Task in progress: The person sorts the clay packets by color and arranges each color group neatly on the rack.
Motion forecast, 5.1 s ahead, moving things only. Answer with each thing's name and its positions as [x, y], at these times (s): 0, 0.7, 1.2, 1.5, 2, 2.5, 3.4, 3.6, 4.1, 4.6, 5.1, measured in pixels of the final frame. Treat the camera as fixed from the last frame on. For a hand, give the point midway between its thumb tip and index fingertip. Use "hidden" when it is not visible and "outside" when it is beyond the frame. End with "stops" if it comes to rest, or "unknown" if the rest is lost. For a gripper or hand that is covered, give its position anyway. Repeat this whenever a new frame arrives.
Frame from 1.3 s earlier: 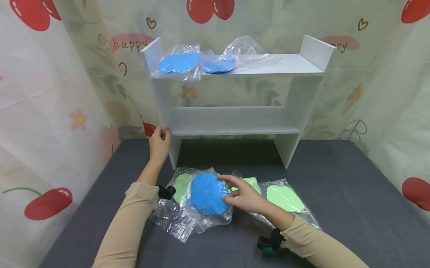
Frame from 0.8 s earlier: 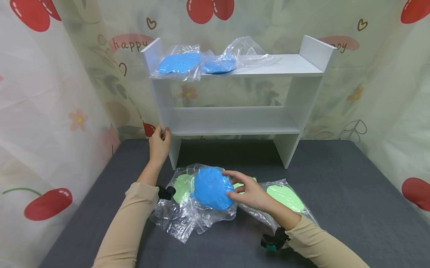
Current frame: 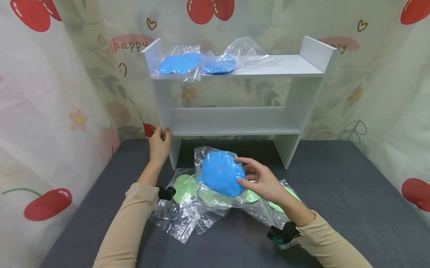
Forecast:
blue clay packet in clear bag: [223, 173] [229, 166] [238, 157] [243, 151] [251, 139] [257, 126] [270, 99] [274, 92] [281, 80] [289, 65] [292, 58]
right hand: [235, 170] [243, 163] [254, 155] [258, 151] [269, 144] [276, 132] [292, 107] [296, 100] [302, 87] [310, 73] [310, 63]

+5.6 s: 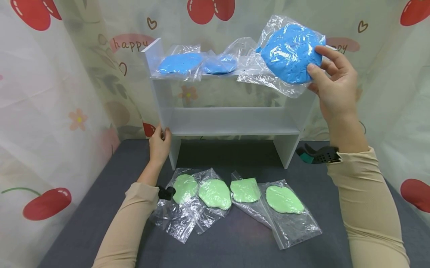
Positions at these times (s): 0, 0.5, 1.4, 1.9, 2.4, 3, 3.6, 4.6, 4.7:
blue clay packet in clear bag: [292, 54] [290, 52] [280, 59] stops
right hand: [309, 59] [306, 56] [292, 58] [291, 60] [290, 65] [292, 69] [298, 77] [276, 122] [275, 125]

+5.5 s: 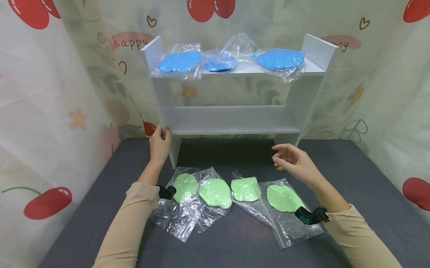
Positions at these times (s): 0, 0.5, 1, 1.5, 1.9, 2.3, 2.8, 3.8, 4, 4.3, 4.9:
oval green clay packet in clear bag: [285, 199] [285, 199] [285, 199] [285, 199] [285, 198] [285, 198] [284, 195] [278, 178] [277, 176] [273, 174] [267, 168]
right hand: [271, 154] [276, 167] [283, 175] [286, 185] [285, 191] [284, 193] [283, 187] [279, 177] [279, 175] [275, 173] [270, 168]

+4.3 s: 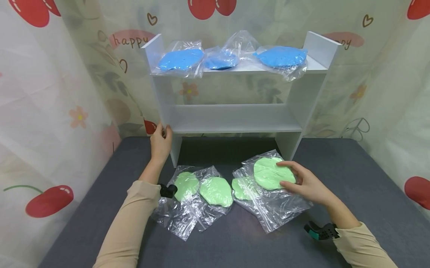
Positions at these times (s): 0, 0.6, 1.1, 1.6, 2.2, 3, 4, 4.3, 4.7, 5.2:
oval green clay packet in clear bag: [274, 173] [268, 167] [262, 159] [258, 152] [252, 144] [236, 132] [217, 120] [211, 118] [208, 116] [202, 113]
right hand: [276, 172] [272, 167] [267, 161] [263, 155] [256, 146] [241, 135] [224, 120] [217, 120] [213, 120] [208, 118]

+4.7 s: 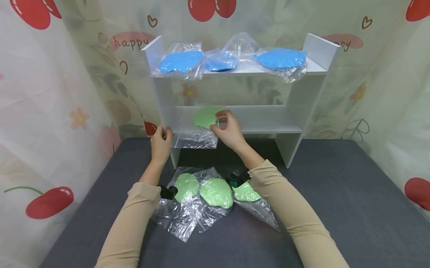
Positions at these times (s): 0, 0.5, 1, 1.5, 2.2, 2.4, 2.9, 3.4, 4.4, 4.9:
oval green clay packet in clear bag: [208, 117] [202, 115] [196, 113] [195, 114] [199, 115] [199, 115] [198, 115] stops
right hand: [213, 121] [208, 120] [199, 122] [199, 122] [206, 125] [208, 126] [206, 129] [209, 127] [224, 160] [234, 170]

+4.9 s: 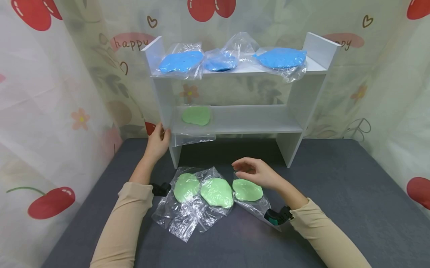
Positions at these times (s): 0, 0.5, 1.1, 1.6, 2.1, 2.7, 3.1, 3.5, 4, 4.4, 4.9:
squarish green clay packet in clear bag: [247, 190] [247, 190] [247, 190] [247, 189] [247, 190] [247, 190] [246, 187] [245, 187] [246, 181] [250, 176] [249, 169]
right hand: [234, 169] [246, 176] [251, 181] [251, 186] [251, 189] [250, 189] [252, 188] [251, 188] [252, 184] [255, 180] [257, 173]

